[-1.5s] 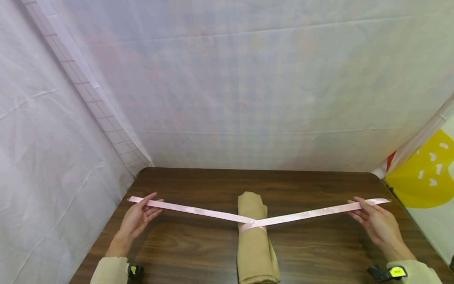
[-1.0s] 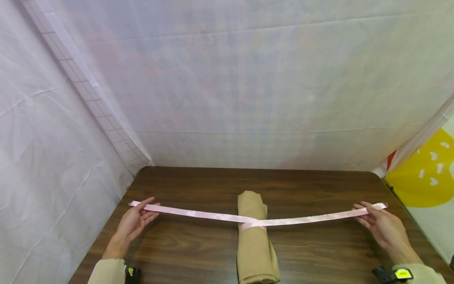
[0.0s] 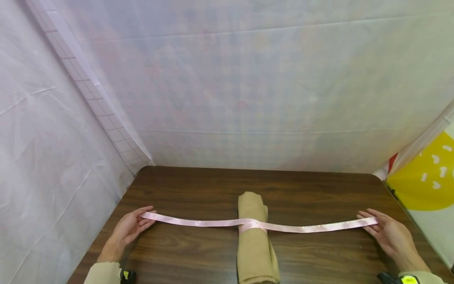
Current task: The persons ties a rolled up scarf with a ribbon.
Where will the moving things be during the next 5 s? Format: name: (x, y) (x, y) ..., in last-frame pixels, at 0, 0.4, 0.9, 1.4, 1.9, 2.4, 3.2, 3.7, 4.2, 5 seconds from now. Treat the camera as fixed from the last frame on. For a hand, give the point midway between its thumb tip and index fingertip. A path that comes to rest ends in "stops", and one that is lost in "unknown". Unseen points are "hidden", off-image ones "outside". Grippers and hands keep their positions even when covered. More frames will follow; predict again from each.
left hand: (160, 205) (158, 204) (151, 199) (177, 195) (218, 202) (238, 202) (245, 211) (246, 217) (246, 219) (243, 222)
right hand: (373, 209) (379, 208) (380, 203) (350, 199) (307, 201) (278, 209) (272, 217) (272, 222) (271, 224) (274, 228)

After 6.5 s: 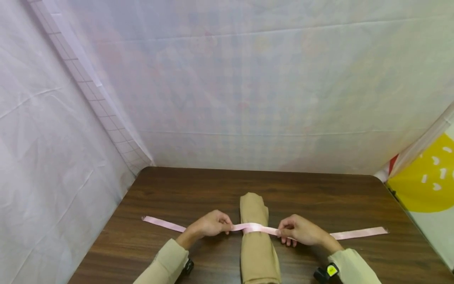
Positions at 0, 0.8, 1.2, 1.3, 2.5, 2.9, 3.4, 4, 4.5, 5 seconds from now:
left hand: (239, 227) (232, 225) (229, 223) (229, 222) (234, 206) (236, 205) (239, 204) (242, 203) (245, 201) (246, 199)
right hand: (283, 233) (288, 228) (290, 226) (291, 226) (287, 216) (287, 210) (290, 206) (282, 203) (280, 201) (272, 204)

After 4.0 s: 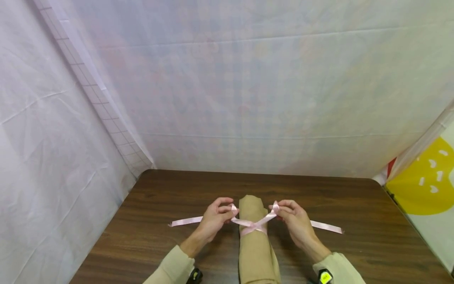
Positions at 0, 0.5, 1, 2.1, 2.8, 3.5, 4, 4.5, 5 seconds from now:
left hand: (242, 205) (244, 203) (246, 201) (259, 208) (258, 216) (256, 216) (257, 214) stops
right hand: (281, 204) (280, 203) (272, 206) (261, 213) (261, 214) (258, 214) (260, 217) (261, 219) (262, 220)

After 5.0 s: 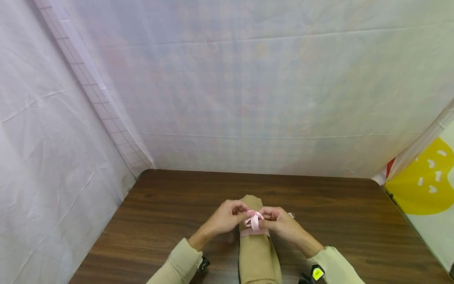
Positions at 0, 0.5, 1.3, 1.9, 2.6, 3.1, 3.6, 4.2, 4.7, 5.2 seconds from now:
left hand: (259, 213) (258, 214) (256, 215) (256, 215) (256, 213) (254, 212) (252, 212) (251, 216) (247, 217) (242, 216)
right hand: (261, 220) (262, 209) (264, 214) (266, 210) (270, 209) (270, 207) (275, 216) (290, 208) (292, 211) (293, 211)

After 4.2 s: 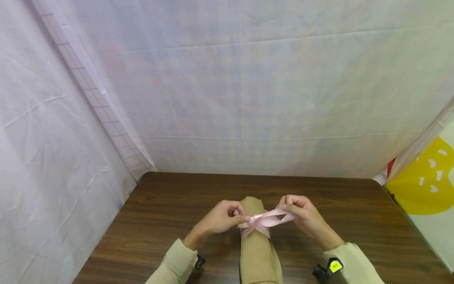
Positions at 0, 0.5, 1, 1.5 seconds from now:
left hand: (252, 218) (249, 219) (244, 217) (239, 216)
right hand: (292, 209) (294, 212) (295, 212) (303, 212)

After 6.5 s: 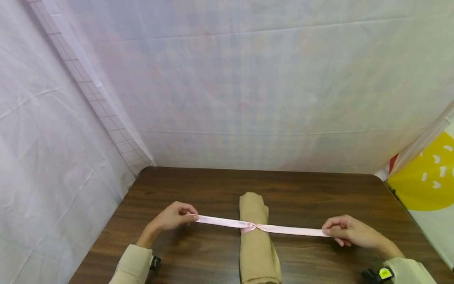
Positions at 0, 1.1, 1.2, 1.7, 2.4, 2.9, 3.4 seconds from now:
left hand: (205, 217) (182, 215) (180, 215) (174, 214) (168, 215) (166, 214) (161, 212)
right hand: (329, 231) (353, 227) (354, 227) (362, 225) (370, 225) (372, 225) (373, 224)

